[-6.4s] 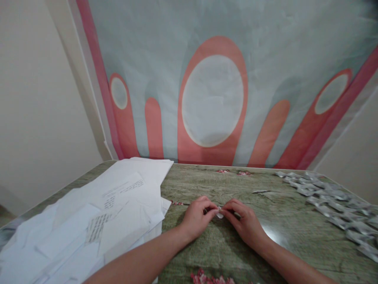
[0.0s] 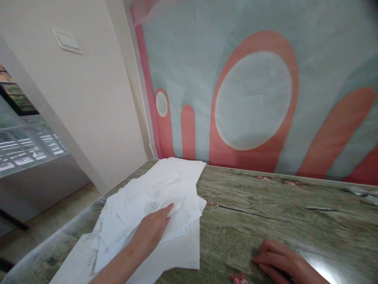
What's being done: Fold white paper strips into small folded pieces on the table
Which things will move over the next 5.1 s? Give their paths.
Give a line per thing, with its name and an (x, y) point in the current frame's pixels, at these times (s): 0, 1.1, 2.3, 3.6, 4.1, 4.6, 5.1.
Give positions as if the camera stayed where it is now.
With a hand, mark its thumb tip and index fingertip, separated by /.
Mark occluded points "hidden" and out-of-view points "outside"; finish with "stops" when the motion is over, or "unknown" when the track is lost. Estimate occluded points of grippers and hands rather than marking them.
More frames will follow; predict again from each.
white paper slip: (176, 215) (254, 230) (259, 233) (255, 234) stops
left hand: (167, 219)/(172, 206) (261, 248)/(255, 221) (265, 259)/(269, 245) outside/(269, 247) outside/(269, 246) unknown

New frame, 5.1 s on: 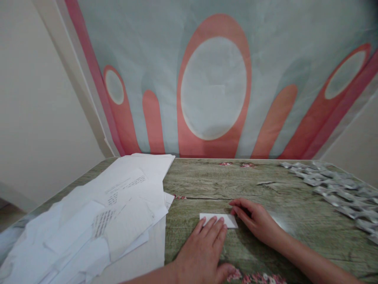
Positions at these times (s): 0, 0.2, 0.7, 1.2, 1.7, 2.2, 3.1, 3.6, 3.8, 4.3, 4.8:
right hand: (234, 208)/(230, 208) (235, 208)/(230, 208) (234, 208)/(230, 208) (231, 227)/(221, 226) (233, 231)/(225, 231) (234, 237)/(224, 230) (245, 241)/(235, 236) (246, 238)/(235, 235) (242, 230)/(229, 225) (232, 228)/(224, 216) (231, 231)/(223, 230)

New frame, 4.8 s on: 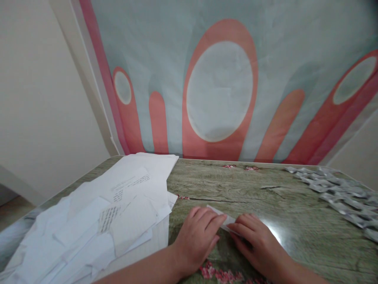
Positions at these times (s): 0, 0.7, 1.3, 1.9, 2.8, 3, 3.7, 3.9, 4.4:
white paper slip: (225, 219) (228, 233) (227, 232) (225, 221) (225, 221) stops
left hand: (218, 237)/(227, 220) (216, 235)/(222, 240) (218, 240)/(222, 238) (218, 227)/(218, 209) (243, 280)/(234, 232) stops
right hand: (234, 233)/(226, 232) (242, 229)/(224, 226) (243, 237)/(230, 239) (234, 219)/(236, 228) (237, 221)/(230, 214) (236, 217)/(231, 216) (236, 218)/(230, 217) stops

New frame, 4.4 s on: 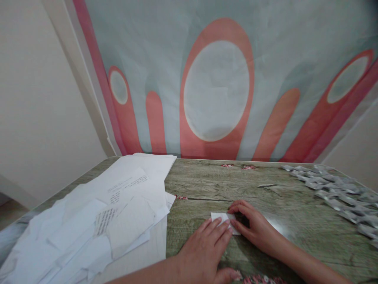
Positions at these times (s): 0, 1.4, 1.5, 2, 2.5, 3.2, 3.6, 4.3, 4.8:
white paper slip: (225, 222) (219, 211) stops
left hand: (241, 281)/(234, 233) (230, 252)/(226, 219) (229, 252)/(226, 219) (226, 250)/(222, 222) (225, 248)/(217, 222) (219, 242)/(214, 219) (222, 243)/(217, 222) (223, 246)/(221, 223) (223, 247)/(220, 222)
right hand: (234, 220)/(229, 216) (231, 223)/(219, 217) (232, 224)/(220, 217) (236, 233)/(219, 220) (239, 231)/(225, 222) (236, 230)/(229, 223) (235, 228)/(230, 224) (231, 224)/(226, 228) (229, 223)/(225, 225)

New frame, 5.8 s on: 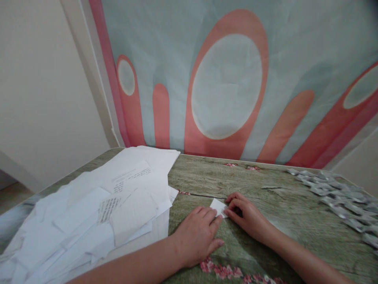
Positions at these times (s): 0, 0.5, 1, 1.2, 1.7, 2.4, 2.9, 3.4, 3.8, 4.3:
left hand: (226, 246)/(224, 219) (226, 245)/(224, 219) (225, 245)/(224, 219) (225, 245)/(224, 217) (228, 245)/(224, 217) (228, 244)/(223, 217) (228, 241)/(222, 216) (218, 226)/(213, 214) (213, 220)/(216, 212) (215, 219)/(218, 217)
right hand: (227, 210)/(230, 215) (227, 210)/(231, 215) (227, 211)/(231, 215) (227, 211)/(231, 215) (227, 213)/(225, 203) (235, 213)/(232, 196) (230, 230)/(224, 223) (232, 227)/(223, 220) (234, 228)/(223, 219) (237, 228)/(221, 217)

